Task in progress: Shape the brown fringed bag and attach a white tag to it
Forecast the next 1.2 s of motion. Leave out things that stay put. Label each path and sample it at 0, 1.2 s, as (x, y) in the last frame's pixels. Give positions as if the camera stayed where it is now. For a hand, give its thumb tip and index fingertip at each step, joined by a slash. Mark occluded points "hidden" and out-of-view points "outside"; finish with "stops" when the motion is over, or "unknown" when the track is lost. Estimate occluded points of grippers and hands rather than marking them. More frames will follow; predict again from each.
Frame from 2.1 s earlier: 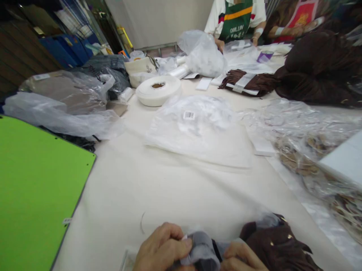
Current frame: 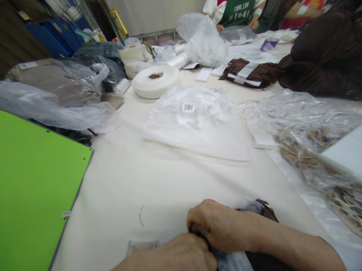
brown fringed bag: (257, 257) outside
strap wrapped in translucent white film: (231, 262) (219, 264)
left hand: outside (189, 231)/(195, 223)
right hand: (204, 234)/(191, 240) (196, 218)/(192, 221)

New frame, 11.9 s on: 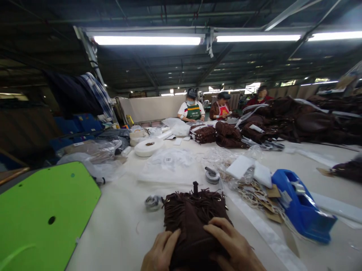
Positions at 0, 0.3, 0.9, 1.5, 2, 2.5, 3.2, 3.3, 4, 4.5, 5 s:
brown fringed bag: (194, 226) (194, 239) (188, 237) (192, 233) (193, 233) (192, 233) (191, 239) (192, 239) (191, 236) (189, 233) (187, 234)
left hand: (182, 263)/(182, 231) (174, 233)/(173, 235) (159, 243)/(156, 240) (164, 246)/(162, 223) (169, 243)/(165, 242) (173, 239)/(174, 229) (168, 255)/(160, 246) (166, 252)/(156, 245) (164, 252)/(156, 241) (168, 246)/(160, 241) (162, 258)/(157, 247)
right hand: (220, 249)/(205, 226) (206, 226)/(199, 215) (227, 264)/(226, 243) (222, 245)/(218, 237) (223, 244)/(225, 239) (222, 246)/(214, 226) (217, 248)/(227, 246) (216, 248)/(226, 247) (221, 244)/(227, 244) (221, 246)/(225, 241) (217, 237)/(222, 237)

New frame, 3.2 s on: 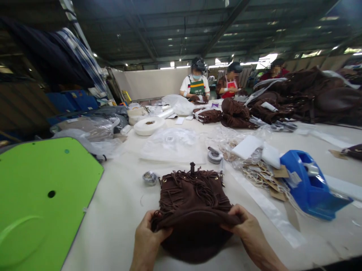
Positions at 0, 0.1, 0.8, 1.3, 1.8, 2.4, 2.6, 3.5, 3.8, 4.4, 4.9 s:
brown fringed bag: (195, 213) (197, 212) (197, 210) (193, 207) (191, 208) (193, 211) (190, 208) (188, 214) (187, 210) stops
left hand: (173, 226)/(164, 218) (171, 224)/(161, 217) (168, 223)/(160, 214) (172, 218)/(164, 214) (167, 229)/(161, 219) (162, 229)/(164, 230) (161, 229)/(164, 230) (153, 234)/(154, 234) (155, 228)/(155, 229) (150, 226)/(150, 232) (148, 229)/(147, 234)
right hand: (221, 221)/(231, 220) (221, 221)/(230, 221) (226, 219)/(232, 218) (226, 220)/(230, 216) (222, 213)/(227, 212) (229, 222)/(227, 223) (232, 224)/(226, 226) (227, 226)/(228, 227) (230, 229)/(228, 223) (230, 226)/(229, 222) (227, 224)/(227, 221)

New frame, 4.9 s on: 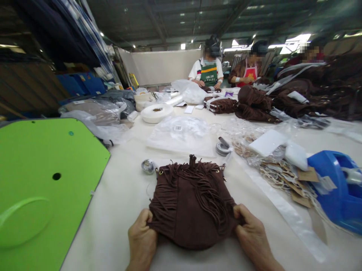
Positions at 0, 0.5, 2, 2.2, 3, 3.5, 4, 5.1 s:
left hand: (153, 221)/(152, 226) (155, 221)/(160, 218) (198, 235)/(202, 215) (204, 242)/(197, 215) (204, 237)/(197, 214) (150, 229)/(151, 209) (182, 185)/(181, 172) (166, 182)/(168, 172)
right hand: (240, 227)/(240, 224) (237, 225)/(240, 223) (187, 249)/(181, 225) (269, 204)/(271, 193) (200, 184)/(195, 175) (184, 218)/(184, 199) stops

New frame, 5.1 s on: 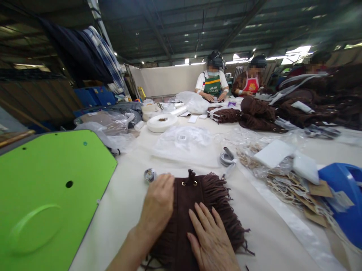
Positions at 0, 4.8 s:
right hand: (189, 231)/(188, 212) (356, 175)/(357, 178)

